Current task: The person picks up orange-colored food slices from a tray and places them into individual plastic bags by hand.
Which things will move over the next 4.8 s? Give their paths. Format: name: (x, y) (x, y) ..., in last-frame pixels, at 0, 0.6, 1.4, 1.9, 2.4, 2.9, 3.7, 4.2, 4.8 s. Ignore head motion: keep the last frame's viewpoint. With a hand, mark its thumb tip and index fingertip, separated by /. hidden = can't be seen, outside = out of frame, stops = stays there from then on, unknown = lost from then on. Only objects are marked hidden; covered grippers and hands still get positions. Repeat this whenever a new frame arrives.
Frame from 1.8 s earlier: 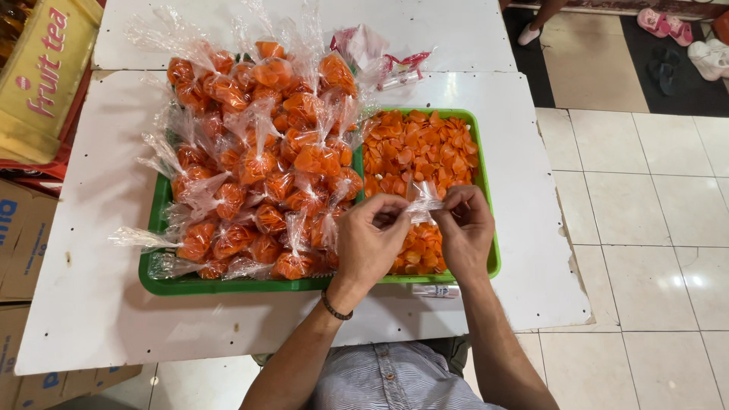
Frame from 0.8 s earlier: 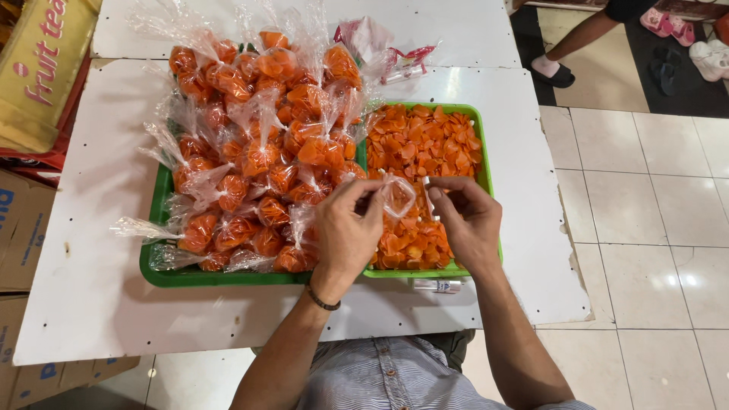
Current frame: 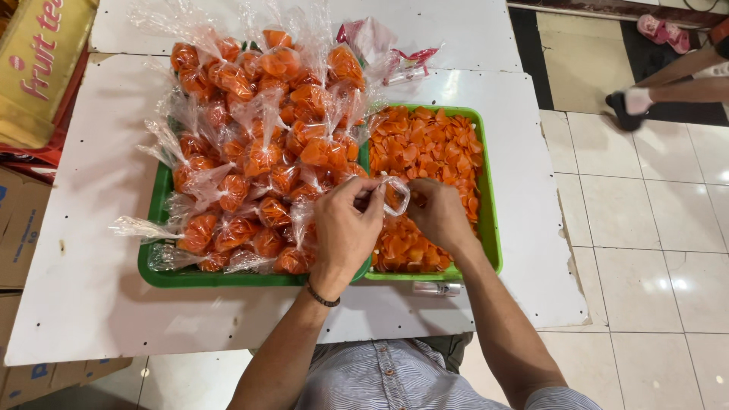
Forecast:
pinch of orange food slices: hidden hidden hidden hidden hidden hidden (427, 191) (395, 179) hidden
right hand: (405, 205)/(402, 196) (396, 201)/(393, 172) (390, 243)/(404, 215) (414, 209)/(418, 199) (405, 188)/(409, 172) (416, 194)/(413, 182) (424, 197)/(418, 187) (405, 192)/(399, 175) (395, 181)/(399, 170)

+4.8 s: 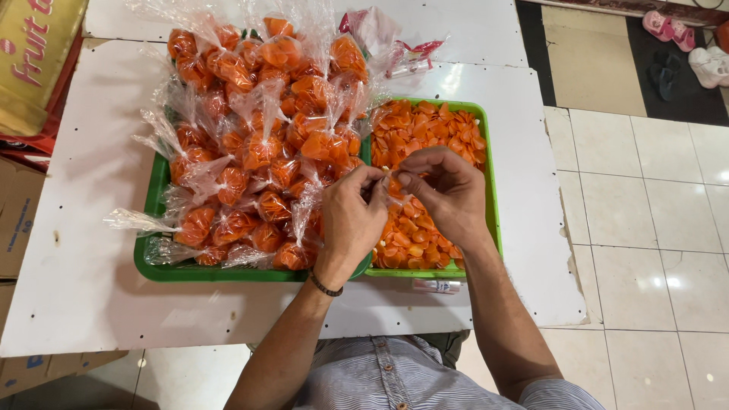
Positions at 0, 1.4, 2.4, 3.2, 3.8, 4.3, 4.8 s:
clear plastic bag: (395, 188) (394, 186) (399, 189) (394, 191) (395, 189) (391, 190) (410, 188)
left hand: (380, 181)/(388, 181) (378, 180)/(384, 180) (378, 170)/(386, 170) (382, 176)/(385, 179) (384, 178)/(386, 180) (385, 178)/(388, 180) (435, 228)/(396, 141)
right hand: (400, 176)/(404, 164) (406, 176)/(407, 164) (419, 204)/(410, 168) (409, 198)/(405, 180) (421, 189)/(422, 181) (397, 194)/(392, 184) (422, 190)/(408, 182)

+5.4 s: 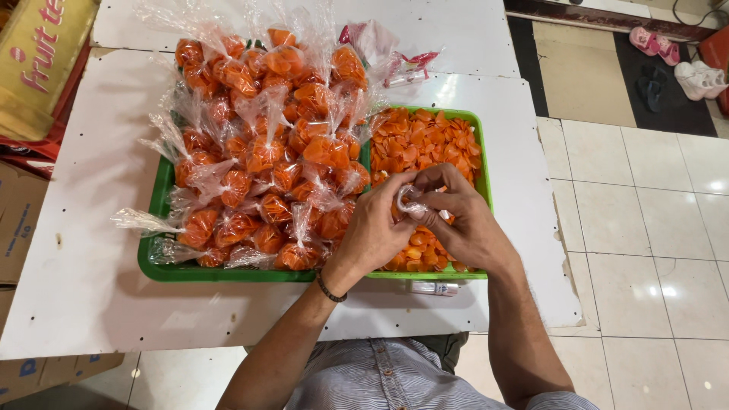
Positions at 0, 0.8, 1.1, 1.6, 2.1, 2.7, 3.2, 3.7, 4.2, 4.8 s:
clear plastic bag: (411, 204) (430, 207) (435, 213) (429, 218) (437, 222) (421, 188) (415, 195) (415, 194) (418, 192) (413, 215)
left hand: (418, 216)/(419, 176) (426, 218)/(419, 230) (438, 226)/(441, 232) (435, 208)/(442, 233) (444, 211)/(449, 229) (416, 181)/(429, 198) (409, 182)/(421, 197) (408, 182)/(420, 198) (415, 192)/(422, 206) (407, 208)/(412, 208)
right hand: (409, 206)/(407, 214) (498, 171)/(469, 173) (447, 178)/(457, 177) (432, 175)/(427, 204) (480, 135)/(482, 185) (445, 204)/(442, 191) (398, 234)/(433, 191) (400, 226)/(437, 185) (439, 204)/(452, 197) (443, 227)/(444, 237)

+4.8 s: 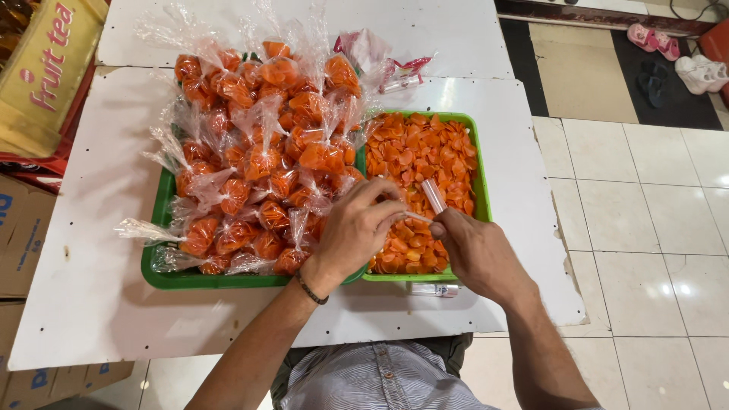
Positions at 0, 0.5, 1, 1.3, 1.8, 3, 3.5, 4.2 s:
clear plastic bag: (408, 216) (416, 209) (433, 196) (421, 200) (413, 215) (411, 219) (410, 225) (425, 224)
left hand: (401, 210)/(407, 210) (404, 190)/(404, 186) (420, 187)/(413, 182) (422, 197)/(416, 196) (414, 217)/(414, 209) (408, 208)/(414, 203) (419, 210)/(414, 199) (438, 214)/(438, 213)
right hand: (437, 228)/(439, 237) (427, 197)/(423, 200) (419, 211)/(421, 218) (421, 209)/(421, 212) (426, 206)/(423, 214) (427, 215)/(424, 213) (426, 194)/(419, 202) (459, 156)/(455, 164)

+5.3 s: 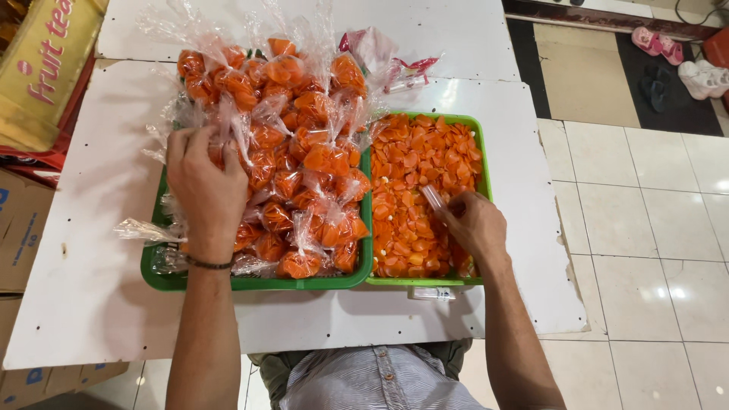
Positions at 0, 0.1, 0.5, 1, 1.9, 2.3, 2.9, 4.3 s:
clear plastic bag: hidden hidden (426, 210) (424, 206) (418, 208) (421, 198) (419, 176) (445, 192)
stack of empty clear plastic bags: (435, 202) (434, 200) (444, 184) (474, 181) (458, 192) stops
left hand: (225, 149)/(220, 133) (232, 141)/(218, 116) (362, 188)/(366, 172) (414, 190)/(410, 197) (413, 188)/(407, 198) (435, 198)/(407, 164) (395, 176)/(406, 169) (422, 203)/(422, 204)
right hand: (438, 210)/(449, 208) (438, 210)/(447, 206) (451, 190)/(446, 210) (492, 180)/(476, 197) (406, 238)/(417, 207) (440, 211)/(438, 218) (471, 188)/(461, 203) (427, 236)/(440, 208)

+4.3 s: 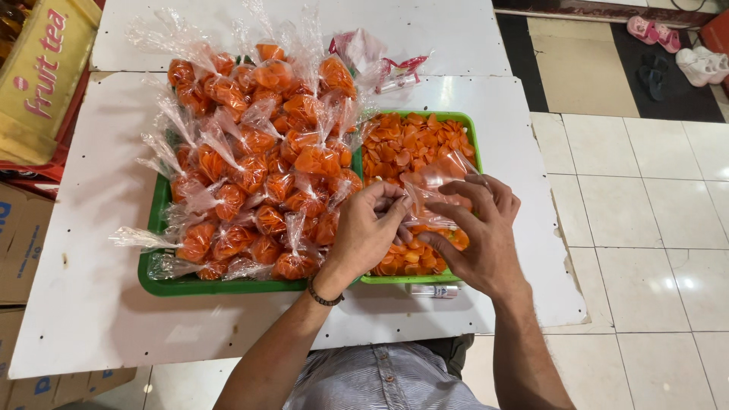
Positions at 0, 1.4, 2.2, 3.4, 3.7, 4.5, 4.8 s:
clear plastic bag: (433, 188) (415, 225) (418, 217) (419, 208) (407, 203) (403, 202) (386, 201)
left hand: (410, 200)/(411, 201) (408, 193)/(402, 182) (403, 217)/(406, 201) (409, 216)/(409, 192) (395, 204)/(400, 198) (394, 208)/(399, 202) (372, 196)/(378, 193)
right hand: (417, 232)/(428, 204) (436, 196)/(437, 203) (423, 219)/(441, 201) (430, 203)/(446, 192) (415, 205)/(418, 208) (403, 216)/(405, 203) (403, 195)/(401, 185)

